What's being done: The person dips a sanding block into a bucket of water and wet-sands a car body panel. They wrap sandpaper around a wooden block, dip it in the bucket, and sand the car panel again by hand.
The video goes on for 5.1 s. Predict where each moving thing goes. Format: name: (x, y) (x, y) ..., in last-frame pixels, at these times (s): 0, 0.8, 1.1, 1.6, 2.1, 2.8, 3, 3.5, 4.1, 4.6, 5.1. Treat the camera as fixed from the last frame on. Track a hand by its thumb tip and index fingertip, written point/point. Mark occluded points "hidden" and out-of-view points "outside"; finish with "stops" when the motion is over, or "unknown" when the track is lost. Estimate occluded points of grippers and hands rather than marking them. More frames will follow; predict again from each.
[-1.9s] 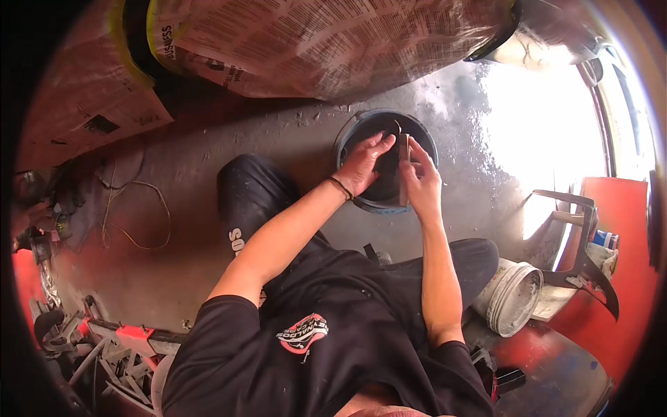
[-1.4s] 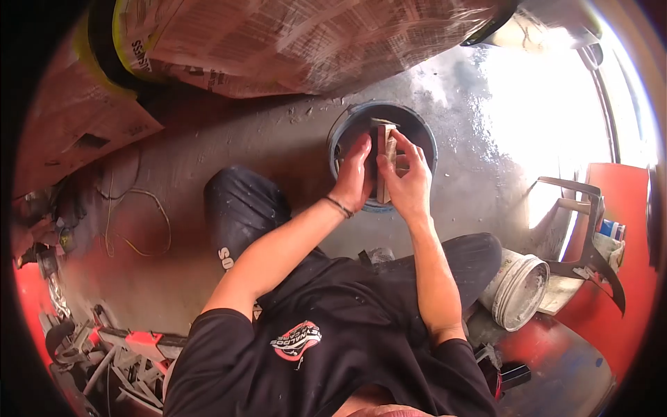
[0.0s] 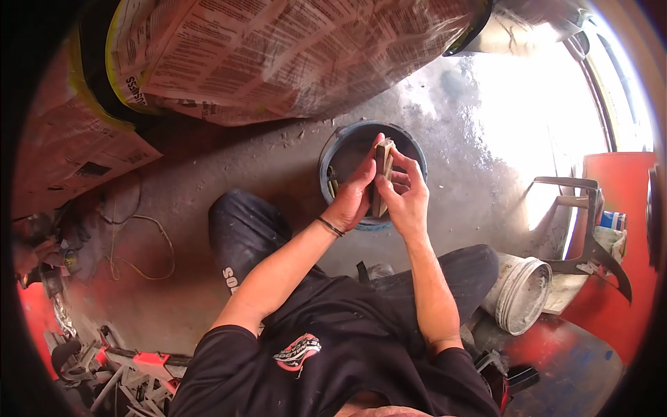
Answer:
wooden sanding block: (384, 175) (380, 173) (380, 173) (383, 162) (378, 155) (440, 182) (440, 166) (463, 196) (531, 35) hidden hidden
black sandpaper sheet: (378, 172) (374, 164) (373, 168) (378, 156) (377, 148) (445, 166) (444, 151) (467, 181) (528, 22) hidden hidden
left hand: (372, 157)/(384, 137) (368, 158)/(374, 135) (368, 155)/(382, 139) (379, 160)/(388, 144) (381, 151)/(381, 139) (373, 165)/(368, 170) (401, 139)/(391, 143) (374, 186)/(371, 191) unknown
right hand: (379, 180)/(392, 153) (376, 178)/(387, 153) (377, 177)/(388, 155) (375, 177)/(386, 159) (387, 163)/(386, 155) (455, 165)/(451, 157) (456, 150)/(450, 142) (478, 181)/(471, 168) (530, 44)/(539, 29) unknown

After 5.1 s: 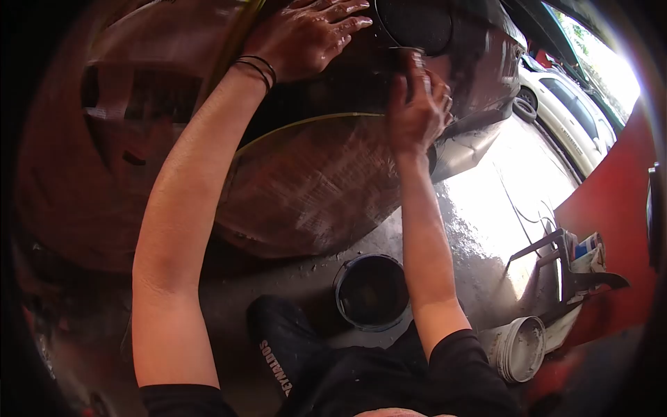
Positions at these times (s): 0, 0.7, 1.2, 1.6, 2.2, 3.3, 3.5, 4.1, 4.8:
wooden sanding block: (407, 67) (407, 65) (375, 53) (383, 58) (448, 90) (441, 80) (423, 142) (375, 265) (358, 243)
black sandpaper sheet: (402, 63) (403, 61) (371, 48) (377, 53) (445, 85) (437, 75) (418, 137) (369, 260) hidden
left hand: (349, 35)/(369, 16) (347, 38)/(367, 15) (339, 22)/(362, 7) (346, 26)/(369, 8) (354, 30)/(374, 10) (358, 33)/(377, 6) unknown
right hand: (394, 76)/(411, 56) (388, 73)/(408, 54) (370, 58)/(394, 43) (380, 70)/(400, 50) (426, 91)/(444, 80) (438, 85)/(452, 68) unknown

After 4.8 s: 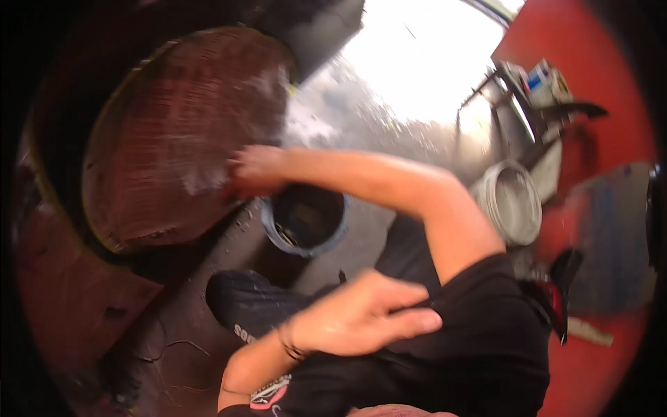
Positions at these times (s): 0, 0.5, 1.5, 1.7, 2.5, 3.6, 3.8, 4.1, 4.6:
wooden sanding block: (240, 179) (249, 180) (268, 182) (282, 168) hidden outside outside outside outside
black sandpaper sheet: hidden hidden hidden (277, 169) hidden outside outside outside outside
left hand: (428, 310)/(392, 318) (358, 266)/(361, 294) (245, 303)/(281, 244) (209, 235)/(228, 211) unknown
right hand: (248, 199)/(227, 196) (205, 219)/(191, 220) (278, 197)/(262, 195) (290, 178)/(272, 169) (315, 221)/(317, 218) outside outside outside outside

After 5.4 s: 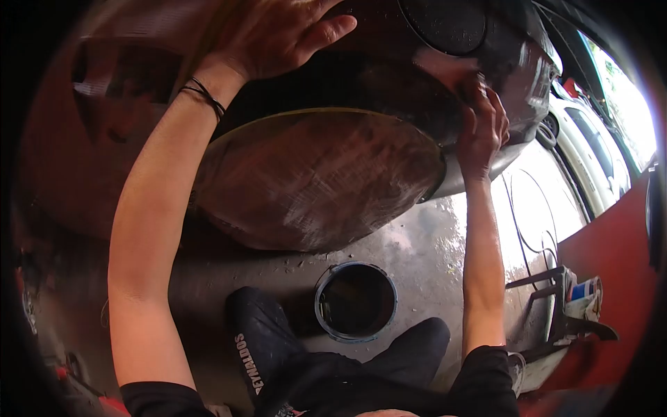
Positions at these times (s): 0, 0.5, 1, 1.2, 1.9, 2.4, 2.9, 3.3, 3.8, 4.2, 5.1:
wooden sanding block: (471, 90) (469, 98) (465, 79) (397, 54) (412, 70) (482, 78) (460, 82) (465, 80) (490, 67) (483, 85) (469, 113)
black sandpaper sheet: (467, 87) (466, 93) (461, 73) (392, 49) (409, 64) (479, 74) (457, 77) (461, 74) (487, 62) (479, 79) (468, 107)
left hand: (358, 15)/outside (340, 9)/outside (338, 9)/outside (340, 11)/outside (340, 9)/outside (340, 11)/outside (342, 13)/outside unknown
right hand: (462, 100)/(466, 82) (450, 93)/(470, 81) (441, 76)/(468, 67) (385, 68)/(417, 46) (394, 74)/(424, 59) (463, 79)/(485, 71) (450, 85)/(472, 71) (457, 82)/(476, 66) (475, 68)/(491, 56) (468, 84)/(488, 76) (447, 108)/(472, 104)

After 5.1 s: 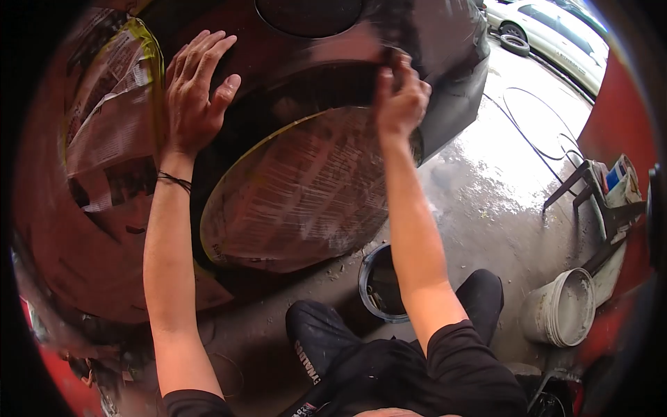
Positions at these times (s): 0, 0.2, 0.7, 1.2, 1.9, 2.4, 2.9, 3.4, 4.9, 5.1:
wooden sanding block: (392, 65) (325, 66) (391, 50) (387, 31) (399, 64) (370, 64) (395, 35) (338, 38) hidden (394, 286)
black sandpaper sheet: (388, 60) (320, 63) (385, 47) (382, 29) (395, 62) (365, 61) (388, 34) (331, 36) hidden hidden
left hand: (232, 72)/(233, 38) (233, 72)/(234, 37) (233, 73)/(234, 36) (230, 70)/(233, 36) (239, 71)/(238, 32) (249, 70)/(225, 35) (246, 65)/(226, 34) (202, 60)/(201, 37) unknown
right hand: (370, 73)/(390, 56) (319, 78)/(336, 51) (389, 64)/(397, 42) (386, 42)/(386, 22) (406, 74)/(390, 63) (386, 72)/(365, 67) (386, 44)/(387, 26) (346, 44)/(355, 22) unknown

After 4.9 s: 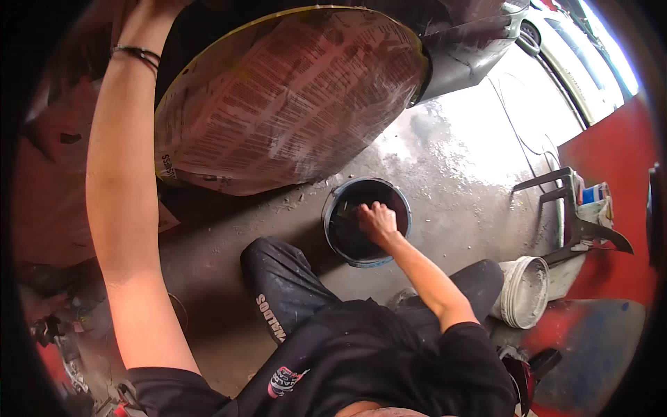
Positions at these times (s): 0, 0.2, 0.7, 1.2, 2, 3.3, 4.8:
wooden sanding block: hidden (357, 226) (371, 201) (376, 205) (364, 207) (357, 192) (380, 224)
black sandpaper sheet: hidden hidden (367, 207) (368, 202) (351, 206) (351, 189) (376, 218)

